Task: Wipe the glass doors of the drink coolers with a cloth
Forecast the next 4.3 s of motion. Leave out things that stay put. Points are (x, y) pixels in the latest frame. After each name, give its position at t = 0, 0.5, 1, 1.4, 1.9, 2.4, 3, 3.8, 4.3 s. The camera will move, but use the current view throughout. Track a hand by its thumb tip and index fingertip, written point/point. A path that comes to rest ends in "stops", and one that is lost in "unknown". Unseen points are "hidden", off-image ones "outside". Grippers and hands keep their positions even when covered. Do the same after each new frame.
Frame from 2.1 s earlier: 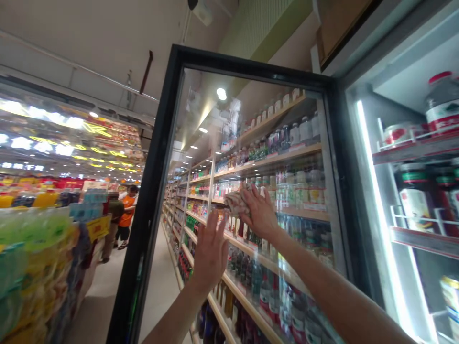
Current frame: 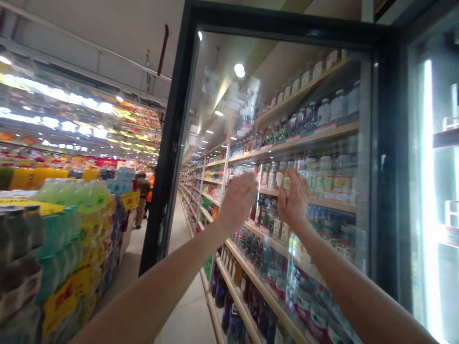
small grayish-white cloth: (227, 170) (247, 195) (220, 197) (211, 202) (261, 234) (253, 169) (278, 216) (230, 199) (230, 170)
right hand: (282, 188)/(286, 170) (281, 188)/(284, 171) (281, 188)/(277, 176) (281, 193)/(275, 176) (289, 195)/(288, 175) (292, 194)/(290, 175) stops

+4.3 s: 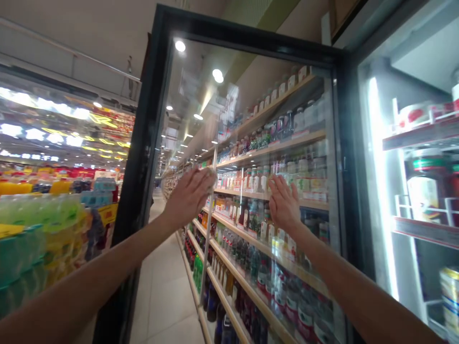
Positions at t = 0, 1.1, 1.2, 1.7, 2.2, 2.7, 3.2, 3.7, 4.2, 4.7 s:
small grayish-white cloth: (209, 178) (229, 193) (284, 203) (312, 211) (287, 219) (240, 252) (320, 258) (285, 243) (263, 250) (307, 223)
left hand: (214, 206)/(228, 192) (219, 228)/(207, 199) (220, 227)/(209, 198) (223, 262)/(217, 237) (224, 261)/(216, 235) (225, 260)/(216, 234) (225, 261)/(216, 234) (228, 267)/(219, 233) (228, 266)/(220, 234) (225, 263)/(218, 237)
right hand: (271, 198)/(268, 180) (238, 209)/(235, 196) (277, 210)/(277, 198) (289, 218)/(295, 201) (278, 234)/(284, 217) (260, 262)/(254, 245) (290, 269)/(297, 250) (286, 265)/(288, 245) (270, 265)/(265, 246) (287, 240)/(293, 221)

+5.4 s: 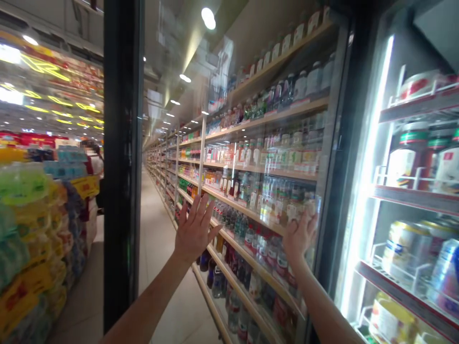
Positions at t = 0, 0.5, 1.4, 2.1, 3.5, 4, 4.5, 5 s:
small grayish-white cloth: (308, 210) (256, 229) (314, 170) (311, 170) (212, 121) (247, 111) (212, 163) (240, 145)
left hand: (220, 223)/(214, 201) (221, 225)/(213, 203) (221, 225)/(214, 202) (220, 224)/(213, 202) (218, 222)/(213, 201) (216, 222)/(213, 202) (196, 154)/(188, 132) (236, 159)/(237, 135)
right hand: (282, 226)/(290, 211) (267, 240)/(266, 225) (287, 184)/(294, 167) (292, 182)/(296, 166) (233, 131)/(223, 115) (236, 139)/(229, 123) (227, 171)/(215, 159) (235, 168)/(236, 143)

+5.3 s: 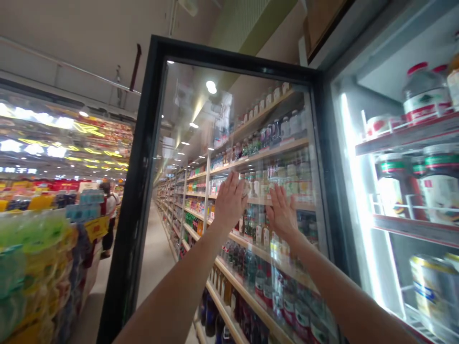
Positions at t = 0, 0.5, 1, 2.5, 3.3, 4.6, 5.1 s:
small grayish-white cloth: (242, 188) (252, 201) (201, 181) (225, 181) (247, 201) (200, 201) (250, 201)
left hand: (242, 194)/(241, 179) (247, 208)/(249, 193) (218, 196)/(218, 180) (241, 200)/(241, 184) (244, 210)/(246, 194) (217, 220)/(223, 205) (246, 207)/(253, 196)

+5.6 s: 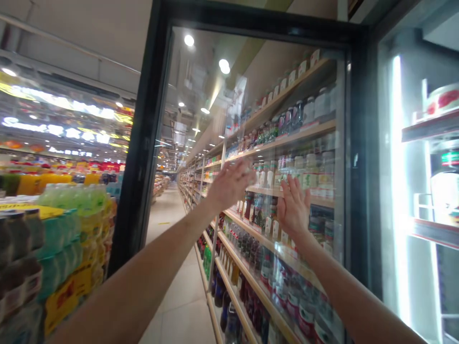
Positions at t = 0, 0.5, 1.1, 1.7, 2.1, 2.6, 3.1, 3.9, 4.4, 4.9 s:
small grayish-white cloth: (247, 171) (216, 156) (190, 198) (243, 224) (252, 197) (242, 153) (257, 177) (191, 173) (219, 188) (217, 173)
left hand: (245, 185)/(253, 174) (231, 173)/(234, 158) (197, 215)/(205, 200) (229, 220)/(242, 207) (243, 196)/(254, 186) (253, 176)/(257, 161) (247, 174)/(254, 161) (197, 192)/(206, 177) (216, 194)/(216, 172) (202, 208)/(195, 185)
right hand: (279, 198)/(281, 180) (280, 199)/(282, 180) (279, 200)/(282, 180) (278, 200)/(281, 180) (279, 199)/(281, 180) (280, 199)/(282, 180) (283, 199)/(289, 179) (281, 199)/(283, 182) (276, 200)/(278, 181) (213, 184)/(214, 171)

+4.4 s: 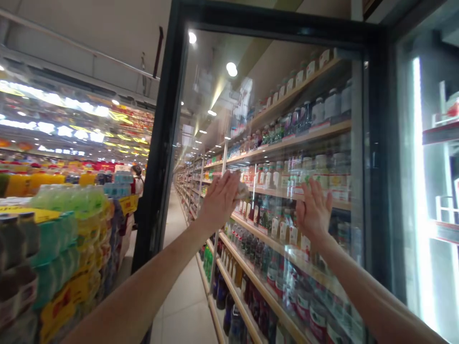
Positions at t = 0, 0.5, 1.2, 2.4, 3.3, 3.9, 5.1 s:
small grayish-white cloth: (240, 191) (236, 175) (336, 196) (294, 223) (263, 247) (318, 222) (285, 142)
left hand: (236, 197)/(237, 174) (221, 212)/(216, 187) (224, 209)/(218, 187) (221, 232)/(214, 211) (222, 232)/(215, 211) (223, 234)/(216, 212) (212, 187)/(205, 167)
right hand: (298, 203)/(301, 183) (232, 187)/(233, 173) (305, 200)/(317, 182) (282, 239)/(284, 221) (277, 260)/(269, 241) (297, 232)/(302, 213) (274, 164)/(274, 149)

